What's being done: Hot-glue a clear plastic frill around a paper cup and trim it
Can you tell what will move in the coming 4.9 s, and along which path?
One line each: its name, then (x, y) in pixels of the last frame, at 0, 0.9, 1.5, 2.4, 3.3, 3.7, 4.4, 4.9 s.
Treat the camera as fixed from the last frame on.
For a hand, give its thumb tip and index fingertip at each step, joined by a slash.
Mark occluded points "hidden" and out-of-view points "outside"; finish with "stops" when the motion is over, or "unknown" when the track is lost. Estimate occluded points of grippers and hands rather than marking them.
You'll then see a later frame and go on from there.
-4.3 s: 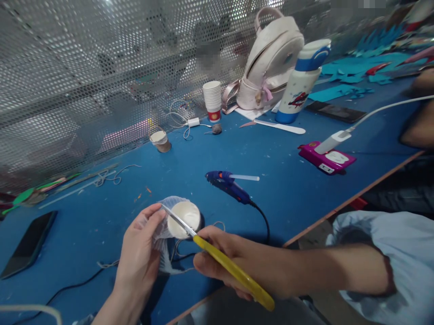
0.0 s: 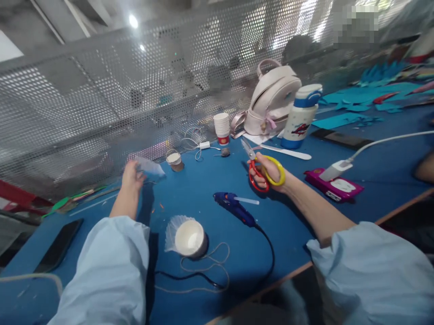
red and yellow scissors: (262, 169) (245, 181) (245, 182) (240, 185) stops
blue hot glue gun: (233, 207) (233, 207) (233, 207) (233, 207) (228, 200) (229, 200) (232, 193) (198, 242)
right hand: (254, 151)/(249, 163) (248, 185)/(246, 180) (249, 179)/(249, 175) (258, 195)/(244, 185) (228, 210)/(236, 213) (228, 208)/(228, 209) (224, 207)/(225, 208) (205, 246)/(206, 242)

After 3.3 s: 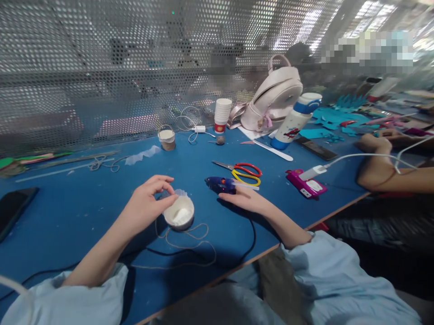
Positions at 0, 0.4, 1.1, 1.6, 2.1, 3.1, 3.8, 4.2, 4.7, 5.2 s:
blue hot glue gun: (222, 186) (222, 186) (234, 179) (197, 221) (197, 221) (192, 225) (194, 227) (192, 226) (200, 226) (206, 210)
left hand: (178, 194)/(175, 198) (180, 201)/(181, 206) (180, 198)/(176, 198) (182, 195)/(183, 196) (182, 197)/(182, 198) (183, 197)/(181, 198) stops
right hand: (221, 194)/(226, 198) (220, 193)/(219, 194) (224, 191)/(222, 192) (203, 225)/(203, 222) (207, 221)/(206, 216) (202, 214)/(203, 214) (206, 212)/(205, 215) (204, 211)/(204, 214) (209, 221)/(209, 218) (212, 219)/(212, 215)

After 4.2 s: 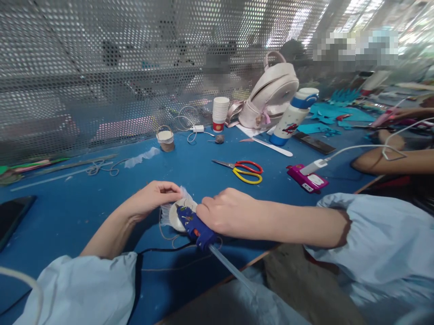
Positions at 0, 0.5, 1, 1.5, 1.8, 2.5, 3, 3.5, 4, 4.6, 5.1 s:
paper cup with clear plastic frill: (177, 217) (180, 217) (182, 218) (178, 217) (178, 217) (179, 219) (179, 220) (179, 219) (180, 220) (182, 222) (184, 223)
blue hot glue gun: (197, 227) (205, 227) (210, 210) (197, 221) (196, 222) (198, 219) (198, 219) (197, 217) (197, 217) (199, 217) (201, 217)
right hand: (208, 211)/(208, 214) (214, 221)/(214, 218) (217, 219)/(217, 215) (206, 219)/(206, 217) (205, 219)/(205, 217) (203, 223)/(207, 220) (202, 226)/(206, 220) (201, 223)/(205, 218) (203, 225)/(205, 218) (206, 227)/(208, 220) (207, 228)/(209, 223)

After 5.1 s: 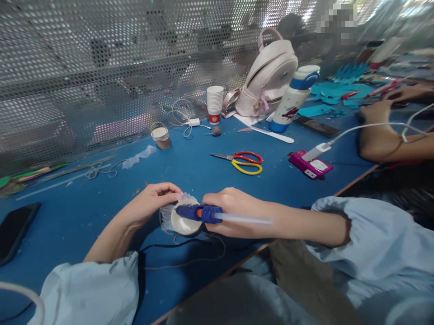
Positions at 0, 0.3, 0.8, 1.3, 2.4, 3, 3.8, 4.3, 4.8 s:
blue hot glue gun: (199, 213) (223, 195) (202, 216) (195, 218) (198, 226) (241, 170) (223, 184) (223, 182) (222, 178)
left hand: (184, 195)/(182, 197) (181, 191)/(180, 195) (179, 209)/(176, 198) (177, 210)/(177, 200) (177, 210)/(178, 200) (180, 199)/(178, 196) (184, 201)/(182, 195) stops
right hand: (206, 223)/(208, 218) (217, 211)/(225, 207) (210, 223)/(211, 219) (207, 218)/(206, 211) (212, 222)/(211, 214) (229, 181)/(232, 190) (232, 198)/(237, 193) (195, 195)/(193, 189) (185, 200)/(179, 195)

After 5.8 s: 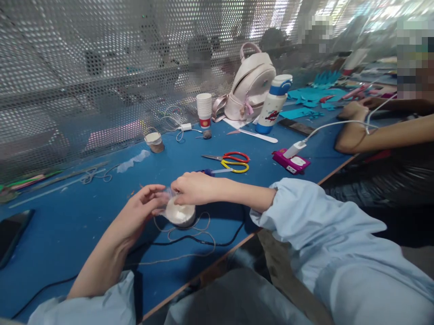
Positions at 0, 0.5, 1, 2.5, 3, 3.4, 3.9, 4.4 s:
paper cup with clear plastic frill: (180, 212) (187, 213) (189, 211) (160, 193) (169, 198) (160, 197) (174, 203) (164, 198)
left hand: (169, 198)/(166, 189) (139, 179)/(146, 187) (154, 189)/(151, 199) (176, 204)/(154, 188) (182, 210)/(159, 191) (167, 205)/(147, 186) (179, 211)/(162, 189) (176, 205)/(156, 188)
right hand: (177, 201)/(177, 197) (177, 204)/(178, 196) (184, 203)/(163, 191) (168, 213)/(165, 176) (171, 221)/(166, 179) (180, 193)/(173, 168) (177, 180)/(182, 186) (191, 168)/(182, 173)

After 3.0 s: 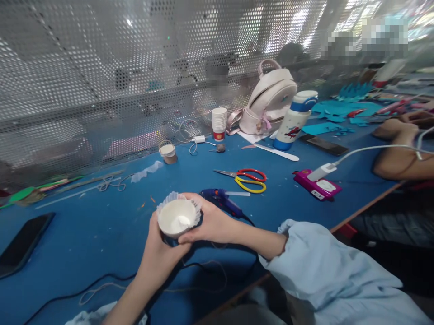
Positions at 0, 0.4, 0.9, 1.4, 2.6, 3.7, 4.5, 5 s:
paper cup with clear plastic frill: (178, 218) (169, 214) (182, 222) (173, 216) (171, 223) (161, 212) (174, 217) (178, 211)
left hand: (190, 232)/(168, 208) (175, 223)/(157, 202) (187, 231)/(172, 206) (184, 225)/(166, 203) (177, 226)/(165, 205) (173, 224)/(160, 199) (169, 211)/(173, 201) (156, 205)/(167, 206)
right hand: (178, 246)/(177, 196) (191, 219)/(185, 189) (188, 200)/(192, 206) (204, 190)/(194, 193) (185, 239)/(176, 227) (188, 243)/(174, 219) (181, 236)/(185, 191) (183, 227)/(184, 189)

